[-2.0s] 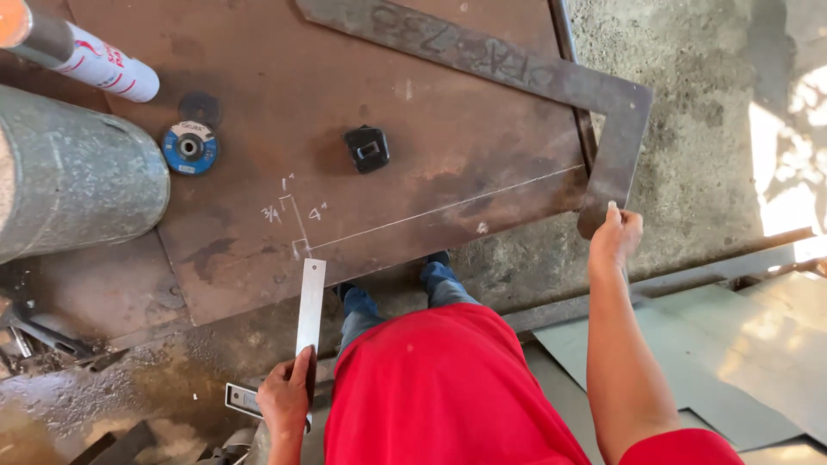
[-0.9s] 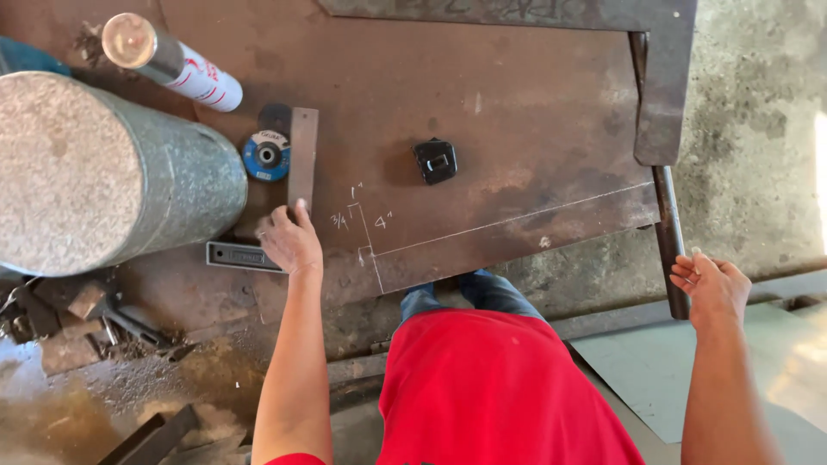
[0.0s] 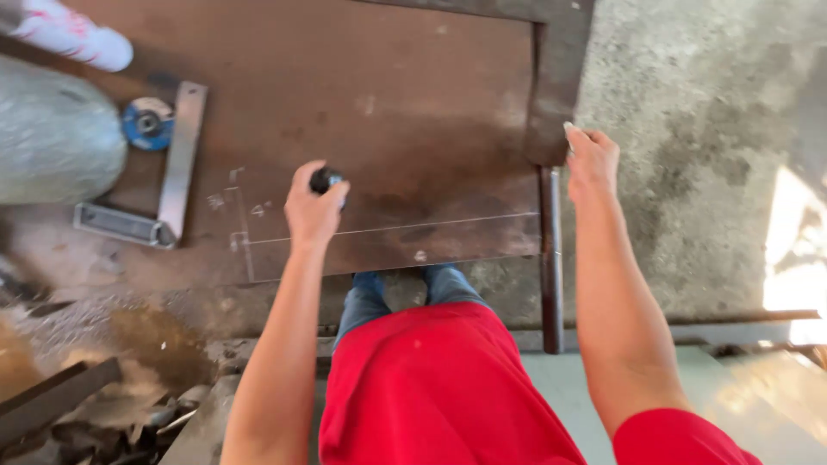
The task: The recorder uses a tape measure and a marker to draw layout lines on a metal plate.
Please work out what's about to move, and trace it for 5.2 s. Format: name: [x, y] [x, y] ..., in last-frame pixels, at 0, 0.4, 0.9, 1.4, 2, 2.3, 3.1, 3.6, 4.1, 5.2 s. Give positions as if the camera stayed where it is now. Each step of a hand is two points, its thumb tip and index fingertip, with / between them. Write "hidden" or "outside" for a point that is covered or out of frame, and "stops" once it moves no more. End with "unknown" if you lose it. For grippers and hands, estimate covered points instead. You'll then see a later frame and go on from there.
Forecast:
large dark steel L-square: [561, 65] [541, 112] stops
black tape measure with yellow blade: [324, 182] [390, 292] [393, 299] [225, 242] [244, 233] [242, 232] [303, 325] [246, 389] [237, 394] [237, 387]
white-tipped chalk marker: [570, 129] [515, 193] [439, 283] [589, 201] [578, 198] [575, 200] [436, 228] [408, 241] [384, 238] [395, 245]
left hand: [341, 184]/[322, 163] [382, 262]/[388, 260] [409, 313]/[404, 277] [246, 241]/[234, 233] [261, 232]/[239, 225] [260, 232]/[239, 226] [319, 329]/[318, 319] [264, 387]/[258, 382] [253, 388]/[248, 387] [255, 383]/[249, 382]
right hand: [573, 127]/[574, 133] [479, 243]/[467, 239] [418, 298]/[422, 297] [569, 201]/[573, 203] [558, 195]/[565, 195] [556, 194]/[562, 195] [433, 230]/[430, 222] [404, 242]/[407, 233] [380, 237]/[384, 236] [391, 242]/[395, 243]

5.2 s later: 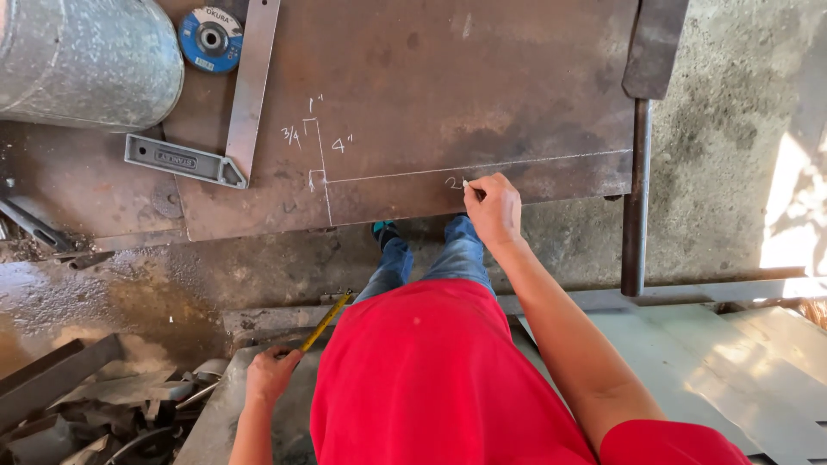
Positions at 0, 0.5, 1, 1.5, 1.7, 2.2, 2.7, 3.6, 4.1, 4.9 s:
black tape measure with yellow blade: [282, 357] [281, 355] [276, 357] [279, 344] [284, 334] [303, 334] [319, 339] [310, 327] [312, 329] [320, 339]
white-tipped chalk marker: [473, 189] [487, 179] [485, 194] [489, 203] [490, 230] [604, 189] [600, 171] [594, 213] [594, 204] [589, 202]
left hand: [299, 353]/[289, 353] [296, 352]/[288, 351] [293, 353]/[285, 351] [296, 341]/[287, 338] [300, 333]/[293, 330] [318, 331]/[310, 329] [334, 337]/[326, 335] [327, 326]/[319, 324] stops
right hand: [468, 185]/[473, 187] [481, 179]/[484, 181] [481, 190]/[485, 193] [485, 198]/[490, 202] [488, 227]/[492, 229] [600, 185]/[604, 186] [596, 167]/[599, 169] [589, 213]/[594, 208] [591, 199]/[592, 200] [584, 196]/[586, 201]

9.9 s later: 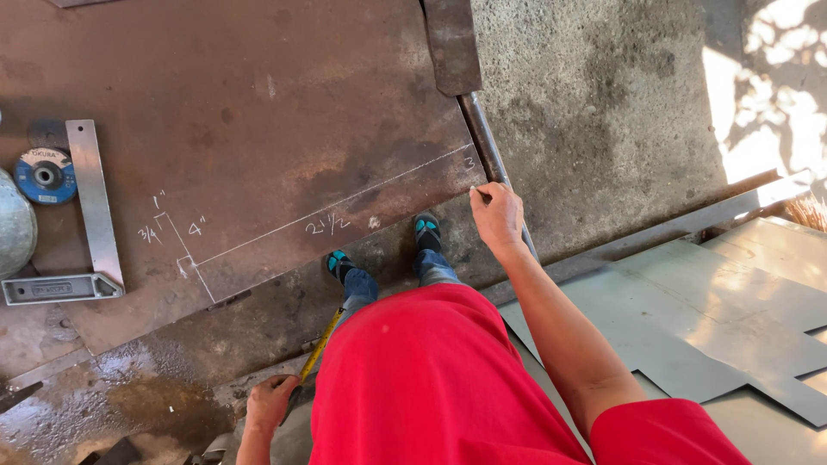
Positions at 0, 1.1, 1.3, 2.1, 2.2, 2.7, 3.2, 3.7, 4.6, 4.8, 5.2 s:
black tape measure with yellow blade: [289, 393] [292, 393] [294, 394] [296, 394] [297, 394] [297, 396] [306, 398] [328, 398] [339, 411] stops
white-tipped chalk marker: [479, 192] [479, 194] [478, 192] [480, 192] [479, 192] [478, 192] [480, 194] [484, 205] [482, 210] stops
left hand: [294, 378]/[291, 378] [296, 377]/[292, 378] [298, 378]/[294, 379] [300, 377]/[299, 377] [300, 377]/[300, 378] [300, 378]/[299, 378] [308, 379]/[308, 380] [329, 378]/[328, 378] [338, 392]/[335, 392] stops
right hand: [473, 190]/[479, 193] [471, 191]/[478, 194] [471, 191]/[478, 193] [472, 189]/[479, 192] [472, 189]/[478, 192] [470, 190]/[476, 192] [472, 190]/[478, 193] [475, 203]/[482, 203] [473, 209]/[480, 210] stops

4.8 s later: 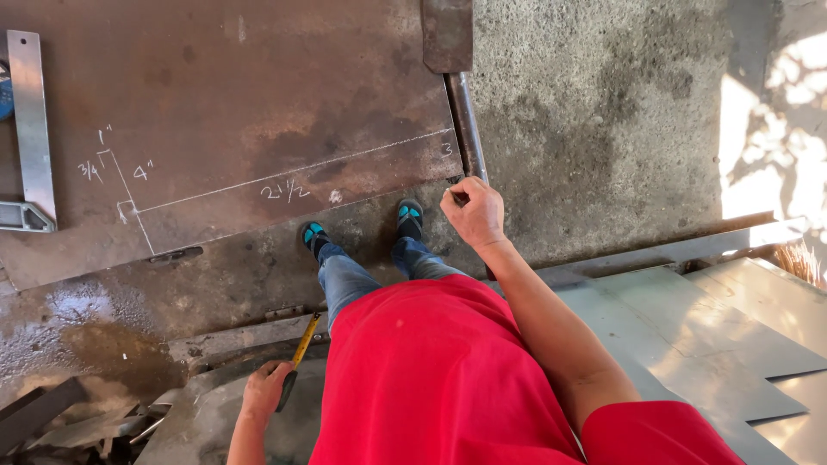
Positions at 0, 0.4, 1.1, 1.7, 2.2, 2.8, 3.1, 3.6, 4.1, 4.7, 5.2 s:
white-tipped chalk marker: [456, 195] [456, 195] [455, 195] [455, 194] [455, 194] [456, 195] [455, 194] [456, 193] [467, 185] stops
right hand: [447, 191]/[454, 193] [447, 192]/[454, 195] [446, 192]/[454, 194] [445, 191]/[454, 194] [445, 190]/[453, 193] [446, 192]/[454, 195] [445, 191]/[454, 194] [446, 191]/[454, 193] [461, 183]/[465, 182] stops

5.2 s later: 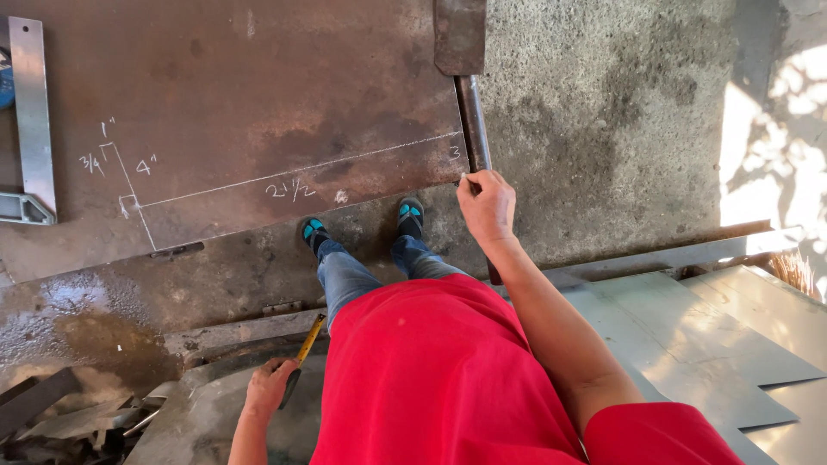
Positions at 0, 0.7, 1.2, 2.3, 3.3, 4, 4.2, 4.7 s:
white-tipped chalk marker: [470, 182] [481, 188] [466, 181] [462, 173] [463, 175] [471, 189] [455, 241] [444, 249]
right hand: [465, 178]/[471, 181] [473, 184]/[480, 186] [459, 179]/[465, 181] [455, 168]/[463, 173] [458, 170]/[466, 175] [464, 185]/[469, 189] [448, 239]/[453, 239] [435, 250]/[440, 249]

